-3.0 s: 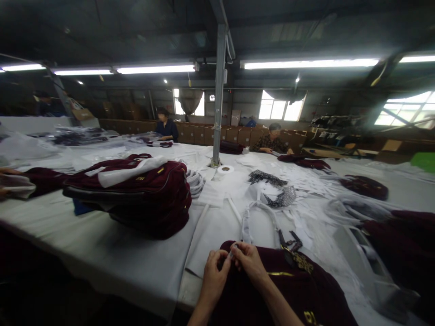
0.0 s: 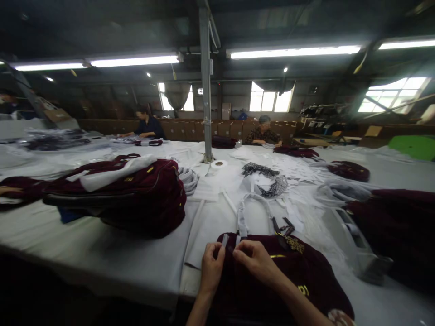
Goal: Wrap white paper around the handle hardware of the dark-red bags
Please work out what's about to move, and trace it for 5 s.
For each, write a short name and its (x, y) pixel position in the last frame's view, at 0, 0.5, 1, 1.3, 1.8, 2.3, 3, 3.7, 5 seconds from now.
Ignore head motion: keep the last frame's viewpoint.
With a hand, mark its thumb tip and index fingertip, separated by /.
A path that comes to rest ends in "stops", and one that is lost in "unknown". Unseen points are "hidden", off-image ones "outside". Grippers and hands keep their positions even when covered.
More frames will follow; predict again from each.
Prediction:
dark-red handbag with white-wrapped handles and leopard charm: (282, 276) (276, 274) (278, 270) (277, 268) (275, 267) (277, 268) (277, 269) (281, 278) (275, 273)
small white paper wrap: (224, 242) (225, 241) (224, 240) (225, 240) (221, 241) (214, 239) (220, 243) (223, 241) (220, 249)
left hand: (224, 246)/(223, 248) (222, 246)/(224, 248) (221, 246)/(220, 246) (222, 248)/(225, 244) (222, 245)/(225, 248) (216, 245)/(217, 245) (216, 249)/(219, 251) (221, 257)/(225, 249) (224, 253)/(221, 253)
right hand: (236, 251)/(235, 257) (226, 244)/(227, 250) (226, 242)/(229, 251) (226, 243)/(231, 251) (226, 246)/(225, 250) (229, 243)/(222, 240) (222, 245)/(219, 247) (224, 242)/(223, 244) (229, 251)/(226, 239)

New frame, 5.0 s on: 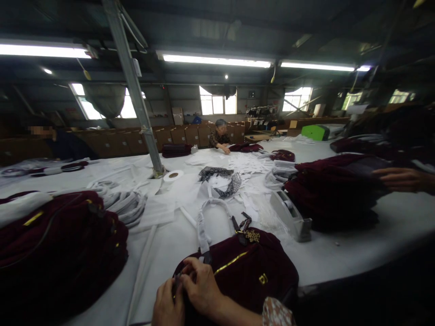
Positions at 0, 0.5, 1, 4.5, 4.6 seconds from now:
dark-red handbag with white-wrapped handles and leopard charm: (238, 276) (217, 285) (226, 274) (219, 265) (219, 265)
small white paper wrap: (177, 281) (160, 278) stops
thin clear plastic tie: hidden hidden hidden (263, 257) (264, 244)
left hand: (182, 283)/(181, 283) (154, 282)/(145, 275) (230, 246)/(231, 247) unknown
right hand: (185, 279)/(181, 266) (248, 253)/(238, 239) (244, 245)/(242, 237) (264, 244)/(261, 247) (265, 239)/(262, 243)

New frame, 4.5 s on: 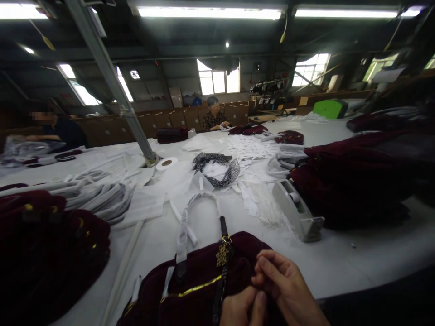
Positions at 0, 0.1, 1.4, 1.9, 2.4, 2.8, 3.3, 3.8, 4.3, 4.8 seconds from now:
dark-red handbag with white-wrapped handles and leopard charm: (200, 285) (200, 285) (224, 267) stops
thin clear plastic tie: (258, 279) (261, 259) (234, 245) (233, 245) (232, 245) (231, 246) stops
right hand: (261, 261)/(257, 261) (262, 255)/(258, 255) (245, 248)/(242, 257) (243, 248)/(240, 257) (242, 247)/(238, 256) (240, 248)/(238, 256) (240, 250)/(237, 258) (239, 252)/(238, 259) (239, 252)/(238, 260) (240, 255)/(239, 260)

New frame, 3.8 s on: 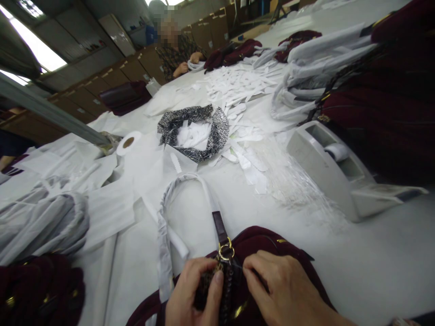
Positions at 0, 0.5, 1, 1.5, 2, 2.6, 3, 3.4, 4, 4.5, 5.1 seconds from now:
dark-red handbag with white-wrapped handles and leopard charm: (232, 294) (233, 295) (234, 294) (233, 294) (233, 295) (233, 295) (233, 297) (233, 296) (221, 305) (219, 306) (212, 310)
thin clear plastic tie: (237, 264) (238, 265) (238, 266) (236, 268) (235, 264) (231, 264) (231, 265) (228, 262) (219, 263) (228, 253) (224, 255)
right hand: (252, 270)/(251, 282) (252, 270)/(252, 283) (254, 275)/(253, 286) (253, 276)/(251, 286) (248, 268)/(244, 279) (247, 267)/(243, 278) (247, 269)/(242, 280) (242, 267)/(238, 279) (231, 271)/(220, 280) (231, 249)/(229, 253) (233, 252)/(235, 271)

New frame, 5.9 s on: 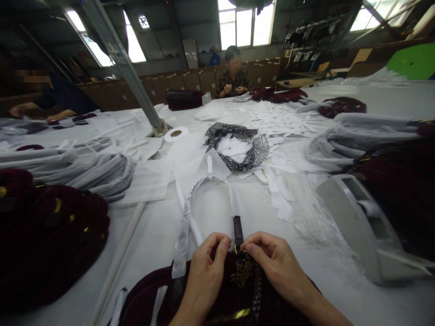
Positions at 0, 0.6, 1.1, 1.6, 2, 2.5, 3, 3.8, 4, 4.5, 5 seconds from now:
dark-red handbag with white-wrapped handles and leopard charm: (224, 299) (220, 301) (220, 301) (218, 304) (217, 309) (218, 312) (213, 315) (206, 319) (205, 318) (207, 310) (207, 309)
thin clear plastic tie: (237, 246) (237, 247) (240, 242) (246, 253) (242, 251) (251, 258) (254, 258) (248, 258) stops
left hand: (229, 241)/(232, 250) (235, 246)/(236, 260) (239, 256)/(237, 257) (240, 262)/(241, 254) (241, 262)/(249, 255) (245, 270)/(251, 266) (240, 257)/(244, 269) (235, 243)/(236, 252) (238, 248)/(237, 245) (245, 261)/(248, 269) (247, 262)/(252, 270)
right hand: (248, 245)/(244, 254) (241, 252)/(239, 259) (247, 245)/(245, 254) (256, 252)/(255, 260) (251, 251)/(248, 252) (260, 260)/(260, 275) (263, 266)/(259, 267) (264, 247)/(258, 234) (266, 246)/(260, 230) (255, 258)/(254, 259) (251, 259)/(250, 261)

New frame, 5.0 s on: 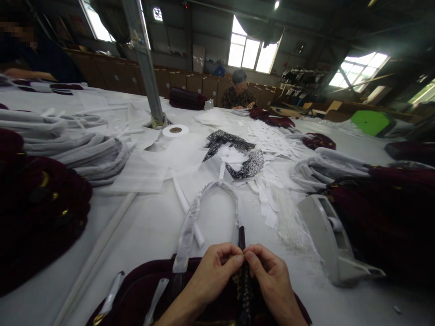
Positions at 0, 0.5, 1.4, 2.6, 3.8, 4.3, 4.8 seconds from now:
dark-red handbag with white-wrapped handles and leopard charm: (204, 299) (201, 299) (203, 311) (199, 302) outside (198, 306) (220, 293)
left hand: (244, 257)/(247, 265) (242, 256)/(245, 266) (226, 232)/(231, 235) (193, 194)/(184, 183) (207, 155)/(202, 169) (212, 161)/(202, 177) (209, 158)/(211, 169)
right hand: (247, 255)/(244, 258) (245, 255)/(242, 259) (273, 243)/(268, 232) (214, 199)/(217, 200) (216, 175)/(219, 179) (225, 181)/(224, 185) (228, 181)/(229, 188)

